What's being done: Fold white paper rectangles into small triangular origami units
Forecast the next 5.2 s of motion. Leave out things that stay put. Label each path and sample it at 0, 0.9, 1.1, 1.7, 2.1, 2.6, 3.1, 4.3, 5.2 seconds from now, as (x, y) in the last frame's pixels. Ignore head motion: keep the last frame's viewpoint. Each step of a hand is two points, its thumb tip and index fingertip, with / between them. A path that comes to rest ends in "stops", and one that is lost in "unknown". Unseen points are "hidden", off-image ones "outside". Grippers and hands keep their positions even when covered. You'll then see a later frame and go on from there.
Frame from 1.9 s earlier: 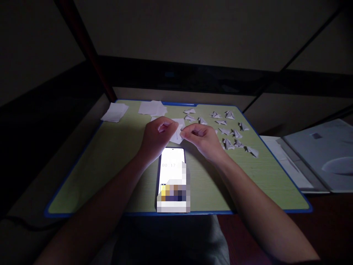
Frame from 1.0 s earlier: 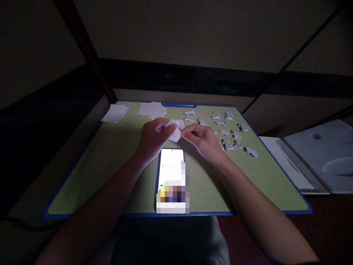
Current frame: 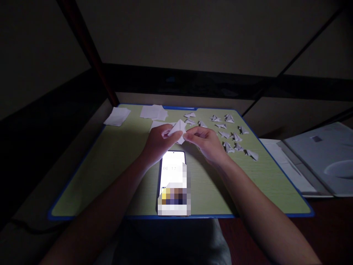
partly folded white origami paper: (179, 131) (184, 133) (184, 133) (183, 132) (181, 132) (179, 131) (179, 131) (183, 138) (185, 137)
left hand: (180, 134)/(177, 140) (185, 139)/(181, 144) (184, 139)/(181, 144) (183, 138)/(179, 144) (181, 138)/(178, 144) (181, 135)/(178, 141) (181, 136)/(180, 140) (185, 143)/(183, 148) (186, 143)/(183, 145)
right hand: (181, 137)/(185, 138) (184, 137)/(188, 137) (184, 138)/(189, 138) (186, 135)/(189, 137) (185, 135)/(186, 137) (183, 136)/(186, 140) (183, 135)/(187, 139) (187, 134)/(190, 138) (190, 130)/(191, 132)

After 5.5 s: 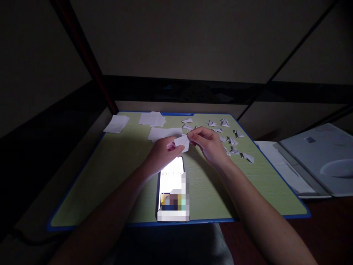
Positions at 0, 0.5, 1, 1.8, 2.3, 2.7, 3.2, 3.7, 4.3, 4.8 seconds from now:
left hand: (183, 148)/(181, 149) (175, 139)/(173, 139) (176, 141)/(176, 140) (179, 144)/(180, 143) (179, 140)/(179, 141) (184, 144)/(180, 140) (184, 144)/(181, 145) stops
right hand: (188, 136)/(189, 137) (187, 134)/(187, 136) (187, 135)/(187, 137) (190, 135)/(188, 136) (189, 135)/(187, 136) (188, 135)/(186, 136) (186, 137)/(184, 137) (185, 138)/(183, 137) stops

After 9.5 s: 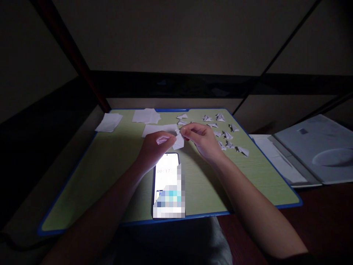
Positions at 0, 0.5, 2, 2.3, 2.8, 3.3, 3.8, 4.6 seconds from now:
right hand: (180, 131)/(180, 133) (175, 137)/(181, 140) (179, 135)/(182, 136) (177, 135)/(181, 136) (177, 136)/(181, 136) stops

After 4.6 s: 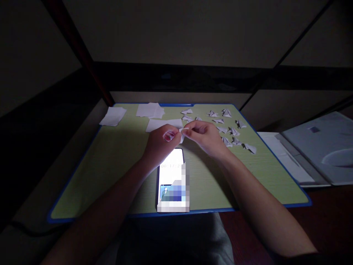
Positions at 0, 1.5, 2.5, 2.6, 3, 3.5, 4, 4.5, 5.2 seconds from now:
partly folded white origami paper: (181, 135) (184, 134) (184, 131) (184, 131) (185, 131) (185, 131) (184, 133) (184, 134) (180, 128)
left hand: (178, 135)/(178, 137) (179, 133)/(178, 133) (179, 130)/(181, 127) (179, 130)/(181, 127) (179, 131)/(179, 128) (179, 133)/(177, 132) (179, 133)/(178, 133) (181, 135)/(182, 135) (179, 131)/(179, 132)
right hand: (180, 132)/(184, 133) (187, 128)/(190, 129) (189, 126)/(192, 126) (189, 125)/(192, 126) (190, 125)/(192, 126) (190, 124)/(193, 126) (188, 126)/(191, 127) (187, 127)/(189, 129) (181, 129)/(186, 135)

